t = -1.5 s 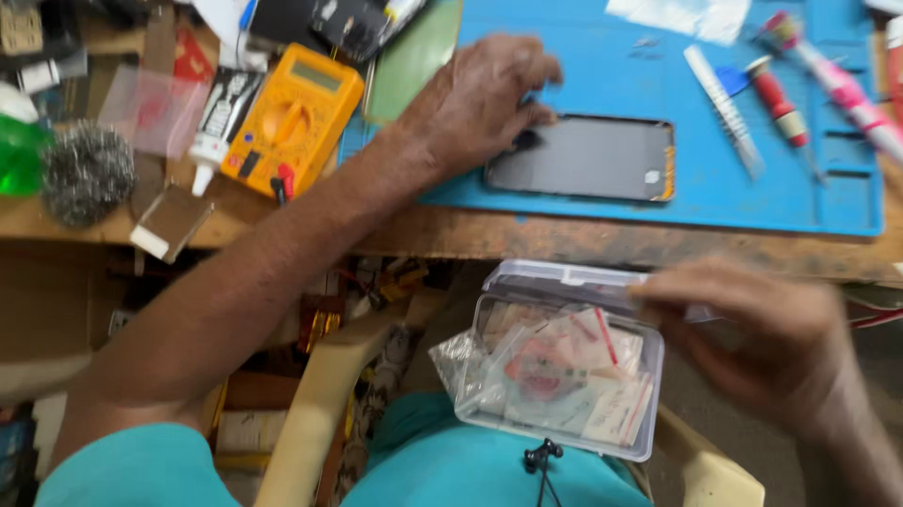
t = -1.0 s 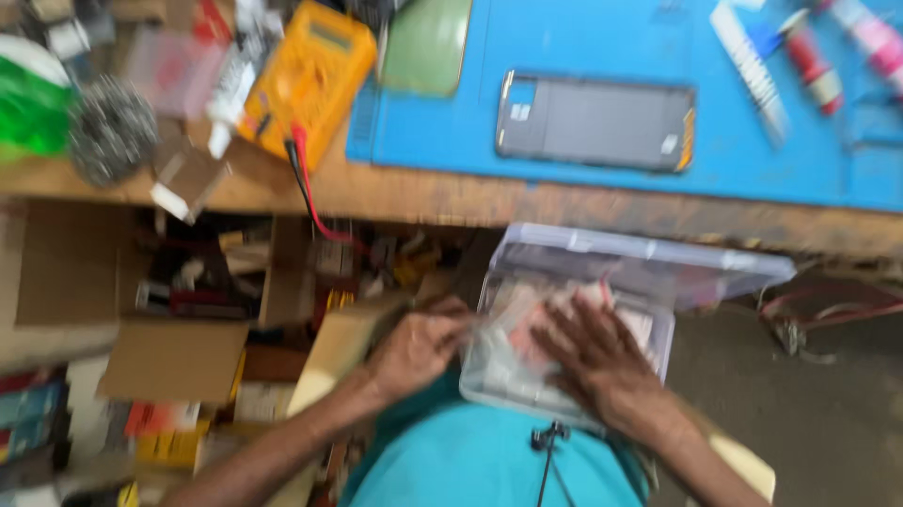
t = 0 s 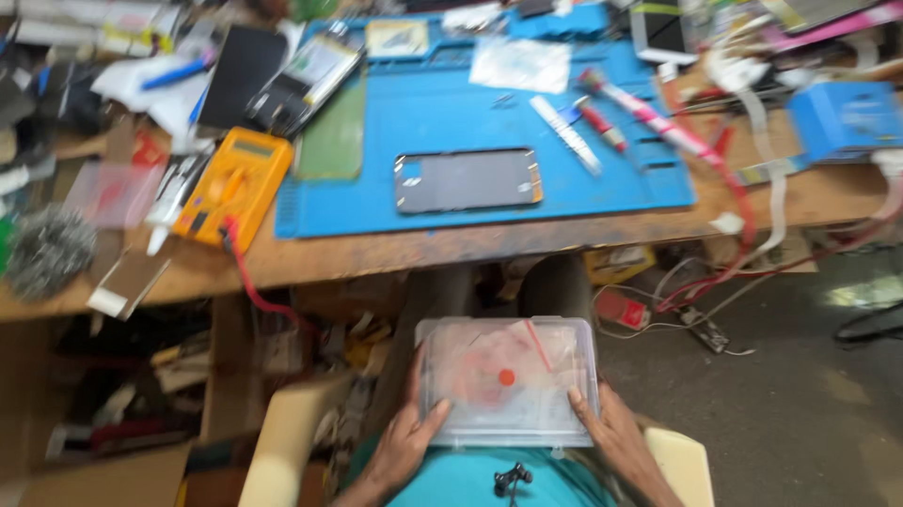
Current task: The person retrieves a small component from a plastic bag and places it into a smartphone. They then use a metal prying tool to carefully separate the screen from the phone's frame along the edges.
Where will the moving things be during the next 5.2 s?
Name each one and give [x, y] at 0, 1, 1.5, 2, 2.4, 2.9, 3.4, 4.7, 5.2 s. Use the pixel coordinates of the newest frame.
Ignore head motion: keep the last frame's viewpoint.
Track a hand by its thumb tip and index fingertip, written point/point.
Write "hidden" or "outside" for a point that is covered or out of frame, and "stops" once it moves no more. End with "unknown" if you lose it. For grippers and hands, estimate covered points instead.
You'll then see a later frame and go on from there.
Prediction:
clear plastic parts box: [505, 382] outside hidden hidden hidden hidden hidden hidden hidden
dark phone back cover: [467, 180] [467, 180] [467, 180] [467, 180] [467, 180] [467, 180] [467, 180] [452, 186] [446, 195]
metal tweezers: [566, 134] [566, 134] [566, 134] [566, 134] [566, 134] [566, 134] [542, 142] [497, 134] [498, 136]
left hand: [443, 403]/[422, 346] [451, 197]/[441, 192] [331, 302]/[318, 284] [325, 318]/[313, 298] [337, 319]/[324, 298] [344, 311]/[328, 287] [409, 224]/[396, 145] [417, 212]/[415, 182] [419, 231]/[410, 183]
right hand: [568, 391]/[575, 373] outside outside unknown

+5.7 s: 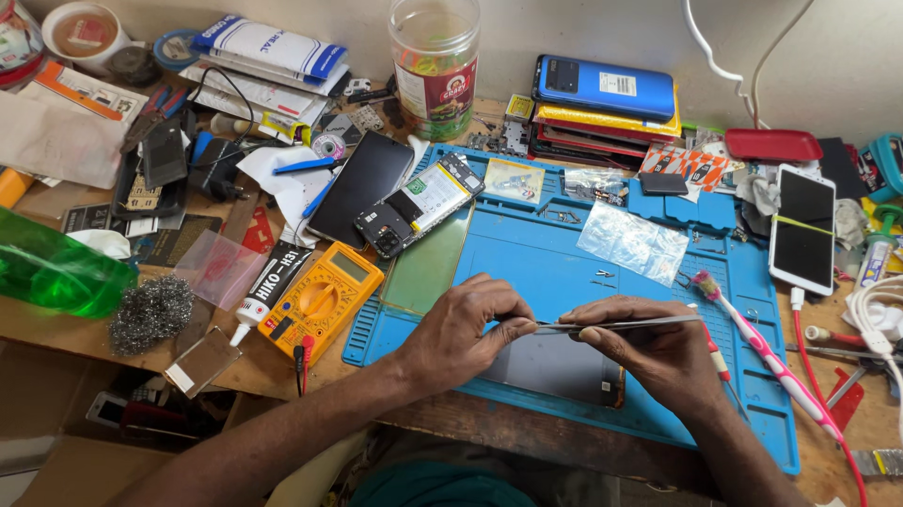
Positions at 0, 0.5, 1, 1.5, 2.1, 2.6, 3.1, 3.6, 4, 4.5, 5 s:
metal tweezers: [621, 324] [614, 327] [570, 311] [547, 316] [550, 306] [631, 269] [603, 313] [606, 311] [601, 378] [596, 385] [590, 407]
left hand: [529, 333]/[522, 330] [508, 366]/[508, 316] [513, 386]/[507, 329] [514, 382]/[504, 330] [516, 378]/[513, 327] [514, 379]/[510, 326] [515, 381]/[510, 327] [514, 385]/[512, 325] [509, 383]/[512, 321] [508, 388]/[508, 332] [529, 326]/[519, 333]
right hand: [593, 335]/[582, 319] [585, 329]/[580, 320] [559, 319]/[555, 309] [545, 328]/[545, 316] [547, 324]/[544, 313] [612, 276]/[590, 289] [571, 327]/[566, 314] [574, 324]/[566, 314] [592, 368]/[568, 343] [593, 369]/[567, 349] [580, 392]/[561, 376]

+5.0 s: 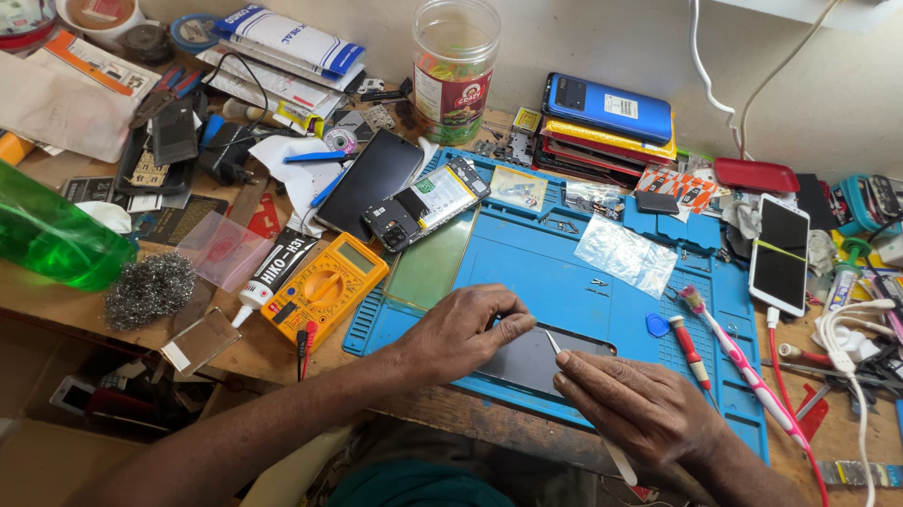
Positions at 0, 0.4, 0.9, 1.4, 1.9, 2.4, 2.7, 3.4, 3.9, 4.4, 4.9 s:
dark phone back cover: [533, 361] [533, 361] [539, 359] [529, 352] [526, 352] [541, 357] [544, 356] [542, 356] [553, 351] [557, 348] [565, 345]
metal tweezers: [590, 404] [582, 368] [575, 335] [552, 317] [548, 317] [552, 311] [554, 313] [553, 300] [555, 300] [634, 274] [611, 297]
left hand: [530, 327]/[519, 333] [532, 335]/[520, 330] [527, 345]/[525, 319] [507, 378]/[501, 320] [507, 376]/[501, 321] [509, 375]/[507, 325] [508, 374]/[507, 324] [513, 320]/[516, 308] [516, 367]/[531, 320] [507, 350]/[525, 323] [512, 341]/[531, 319]
right hand: [576, 393]/[560, 375] [597, 350]/[589, 342] [554, 341]/[559, 329] [543, 325]/[552, 317] [541, 328]/[552, 320] [542, 323]/[546, 315] [543, 325]/[548, 317] [547, 319]/[547, 312] [541, 318]/[556, 316] [630, 267]/[604, 277] [580, 313]/[581, 304]

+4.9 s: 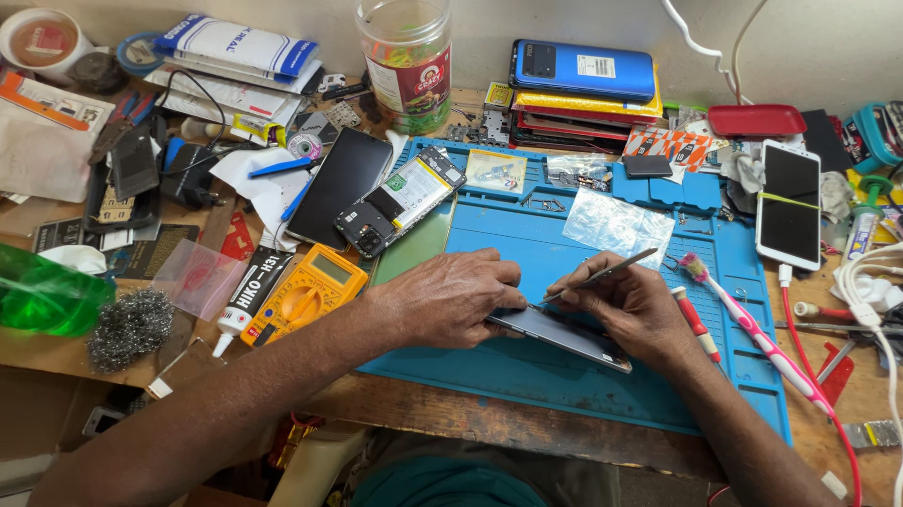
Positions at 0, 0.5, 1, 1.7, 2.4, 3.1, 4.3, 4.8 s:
dark phone back cover: [553, 334] [553, 330] [552, 332] [553, 332] [552, 331] [546, 332] [543, 333] [538, 349]
metal tweezers: [600, 276] [597, 280] [593, 292] [601, 298] [598, 294] [588, 288] [583, 287] [564, 296]
left hand: [499, 335]/[518, 309] [502, 335]/[519, 308] [503, 334]/[519, 308] [503, 334]/[517, 308] [501, 332]/[517, 308] [480, 303]/[496, 301] stops
right hand: [570, 296]/[570, 287] [564, 301]/[560, 297] [569, 308]/[567, 309] [571, 311]/[568, 310] [569, 311]/[567, 308] [556, 305]/[548, 298] [554, 302]/[547, 296] [556, 315]/[550, 315]

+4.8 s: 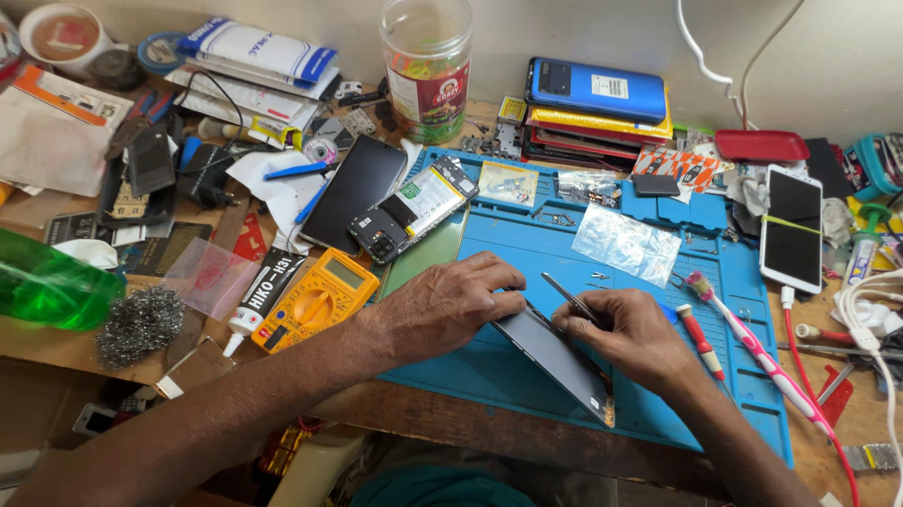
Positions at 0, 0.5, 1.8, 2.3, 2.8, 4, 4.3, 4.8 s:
dark phone back cover: [550, 358] [543, 351] [542, 346] [538, 349] [520, 336] [532, 349] stops
metal tweezers: [576, 304] [578, 307] [557, 306] [568, 300] [566, 299] [614, 331] [612, 331] [619, 326]
left hand: [489, 313]/[517, 306] [490, 313]/[516, 289] [567, 386]/[539, 310] [537, 338]/[529, 303] [521, 339]/[552, 317] [525, 353]/[547, 311] [524, 354]/[547, 314] [526, 356]/[552, 318]
right hand: [568, 324]/[560, 323] [565, 329]/[553, 327] [552, 310]/[552, 315] [556, 321]/[544, 307] [539, 322]/[543, 309] [573, 328]/[576, 320] stops

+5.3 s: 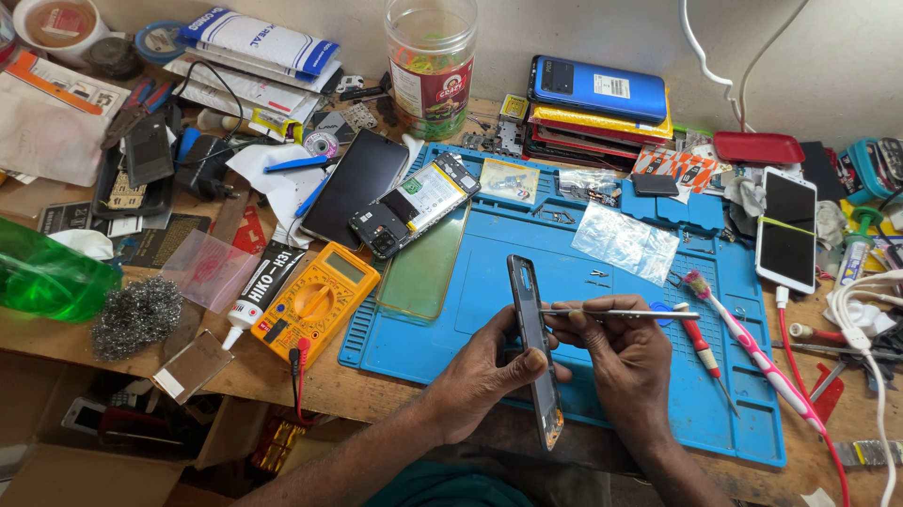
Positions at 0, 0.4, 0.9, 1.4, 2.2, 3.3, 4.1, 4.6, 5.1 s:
dark phone back cover: [535, 349] [539, 353] [539, 353] [537, 350] [540, 352] [519, 295] [532, 216] [543, 187] [532, 197]
metal tweezers: [621, 314] [621, 302] [619, 316] [618, 334] [624, 321] [623, 272] [638, 249] [647, 236] [635, 242]
left hand: [530, 354]/[550, 318] [540, 361]/[553, 323] [539, 358]/[554, 326] [531, 352]/[554, 328] [535, 353]/[555, 326] [499, 300]/[501, 284] [537, 246]/[539, 247] [549, 211]/[546, 202] [545, 218]/[547, 216]
right hand: [580, 317]/[585, 307] [584, 305]/[586, 300] [577, 318]/[584, 312] [578, 329]/[583, 323] [583, 320]/[589, 315] [617, 279]/[606, 264] [638, 215]/[628, 204] [603, 224]/[603, 204] [582, 233]/[586, 214]

